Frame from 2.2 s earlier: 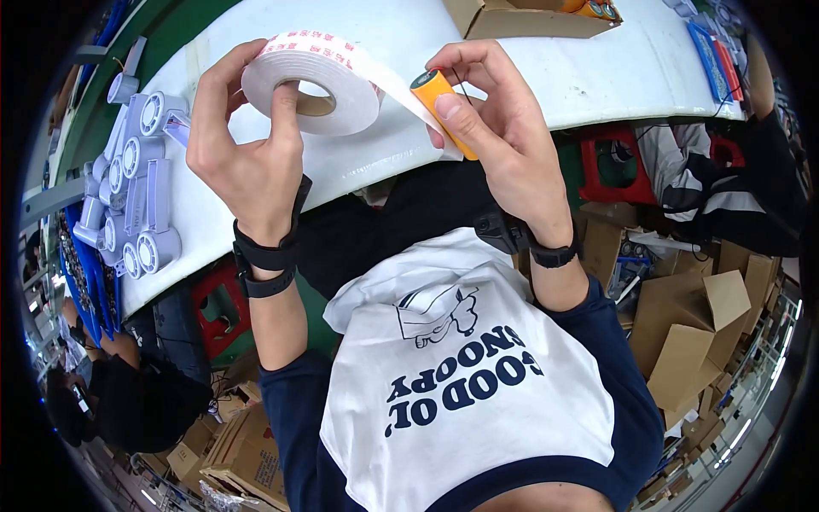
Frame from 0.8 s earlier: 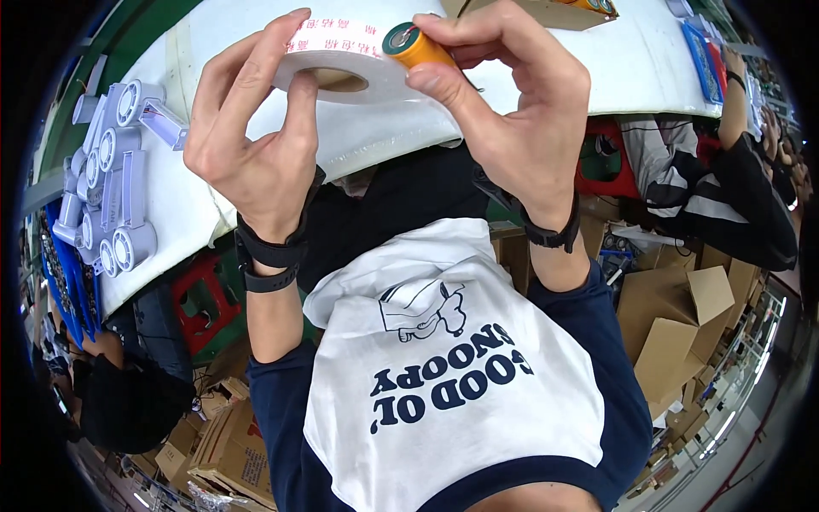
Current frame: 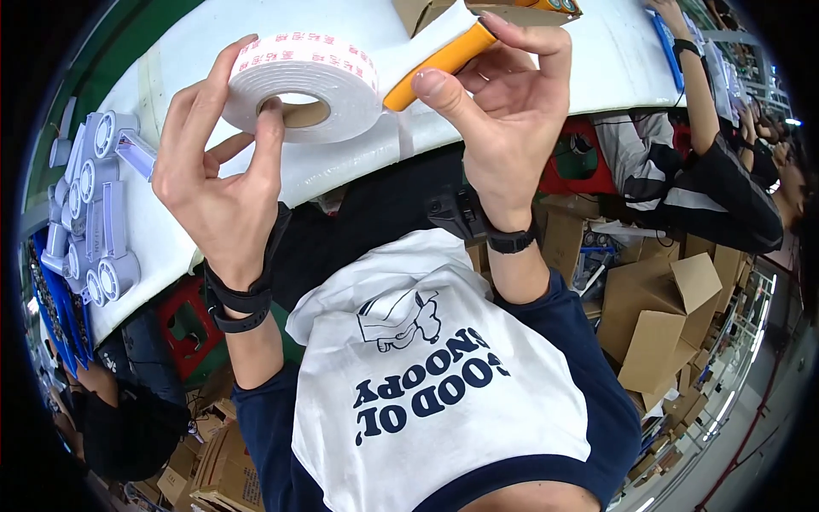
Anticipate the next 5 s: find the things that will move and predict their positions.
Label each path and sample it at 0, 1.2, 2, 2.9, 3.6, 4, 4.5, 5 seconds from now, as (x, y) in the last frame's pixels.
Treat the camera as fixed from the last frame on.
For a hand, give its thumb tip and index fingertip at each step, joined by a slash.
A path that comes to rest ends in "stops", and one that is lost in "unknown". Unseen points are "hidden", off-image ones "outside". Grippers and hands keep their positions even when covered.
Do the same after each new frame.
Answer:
white foam tape roll: (303, 90) (287, 122) stops
orange battery with wires: (439, 64) (468, 88) (131, 195) (165, 183) (205, 166) (195, 160) outside hidden
lavender handheld fan housing: (133, 150) (171, 196) (109, 253) (98, 301) (128, 226) (161, 188) (141, 6) hidden
left hand: (263, 105)/(242, 35) (187, 193)/(182, 179) (155, 198)/(148, 201) (148, 187)/(137, 190) (158, 174)/(152, 174) (161, 217)/(141, 170) (156, 19)/(131, 19) (176, 35)/(178, 41)
right hand: (413, 68)/(481, 17) (464, 117)/(520, 31) (147, 210)/(109, 189) (181, 177)/(147, 187) (211, 163)/(200, 128) (475, 473)/(375, 463) (723, 333)/(766, 336) outside

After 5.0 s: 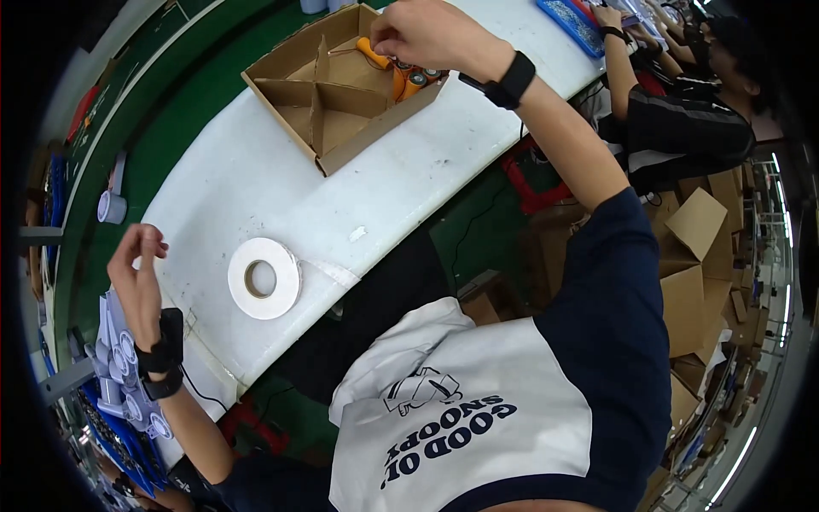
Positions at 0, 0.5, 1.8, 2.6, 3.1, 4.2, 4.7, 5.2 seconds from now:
white foam tape roll: (265, 278) (265, 278) (265, 278) (182, 280) (228, 293) (230, 284) (233, 275) (263, 305)
orange battery with wires: (372, 52) (389, 38) (310, 261) (349, 302) (273, 305) (275, 279) (285, 256) (301, 114)
left hand: (153, 225)/(157, 226) (241, 282)/(233, 281) (246, 269)/(235, 230) (176, 280)/(144, 259) (197, 280)/(174, 259) (214, 275)/(181, 246) (214, 270)/(179, 243) (240, 307)/(216, 268)
right hand: (388, 42)/(399, 43) (388, 23)/(393, 12) (313, 270)/(299, 227) (356, 297)/(340, 258) (288, 311)/(251, 262) (291, 304)/(267, 228) (295, 301)/(280, 226) (279, 174)/(294, 78)

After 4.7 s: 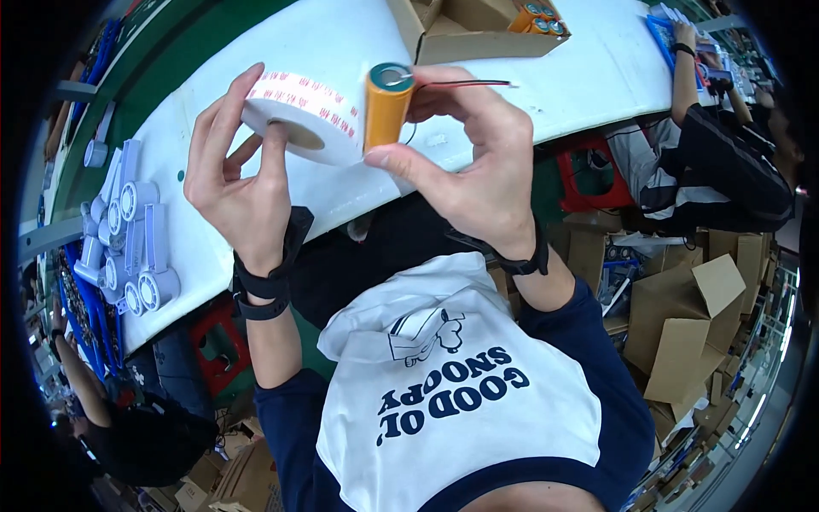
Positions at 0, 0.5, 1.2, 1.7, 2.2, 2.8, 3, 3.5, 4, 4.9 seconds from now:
white foam tape roll: (305, 119) (308, 181) (201, 204) stops
orange battery with wires: (386, 110) outside (512, 139) (483, 138) (366, 73) (341, 94) (337, 87) (338, 110) (359, 103) hidden
lavender handheld fan housing: hidden hidden outside (326, 107) (325, 108) (316, 110) (323, 108) (323, 119) (321, 100) hidden
left hand: (273, 120)/(254, 67) (276, 181)/(267, 128) outside (288, 124)/(308, 106) (298, 99)/(295, 90) (297, 96)/(289, 87) (295, 100)/(286, 93) (296, 104)/(286, 98) (295, 103)/(295, 66) (143, 77)/(139, 54)
right hand: (368, 171)/(390, 81) (466, 3)/outside (499, 177)/(503, 97) (461, 173)/(480, 89) (379, 81)/(365, 38) (369, 105)/(331, 82) (362, 94)/(323, 64) (352, 110)/(339, 94) (390, 70)/(388, 40) (458, 115)/(453, 111)

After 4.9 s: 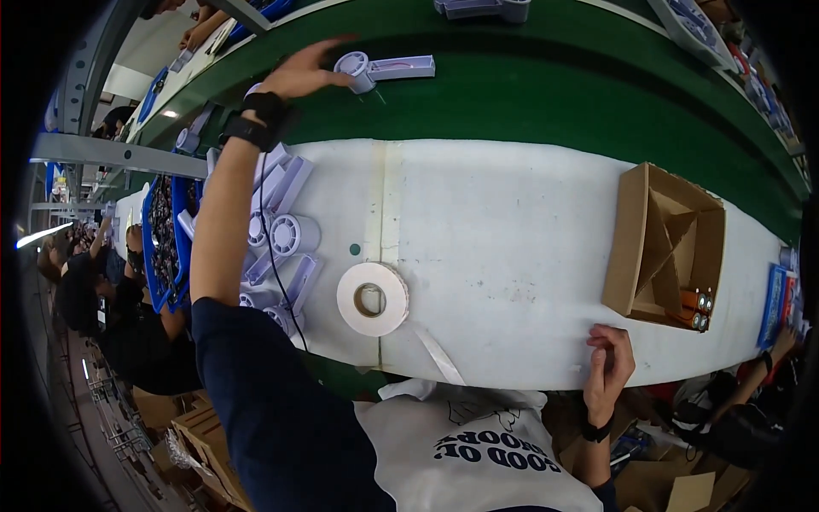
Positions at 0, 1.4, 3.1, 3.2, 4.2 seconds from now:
white foam tape roll: (372, 298) (372, 298) (372, 298) (372, 298) (415, 312)
orange battery with wires: hidden hidden (545, 391) (539, 388) (510, 368)
lavender handheld fan housing: hidden (390, 157) (449, 252) stops
lavender handheld fan housing: hidden (347, 155) (404, 247) stops
left hand: (336, 72)/(338, 39) (400, 184)/(361, 187) (554, 394)/(554, 356) (547, 395)/(545, 357) (397, 291)/(393, 263)
right hand: (599, 344)/(597, 329) (592, 334)/(593, 321) (557, 390)/(575, 379) (547, 390)/(563, 376) (479, 369)/(476, 355)

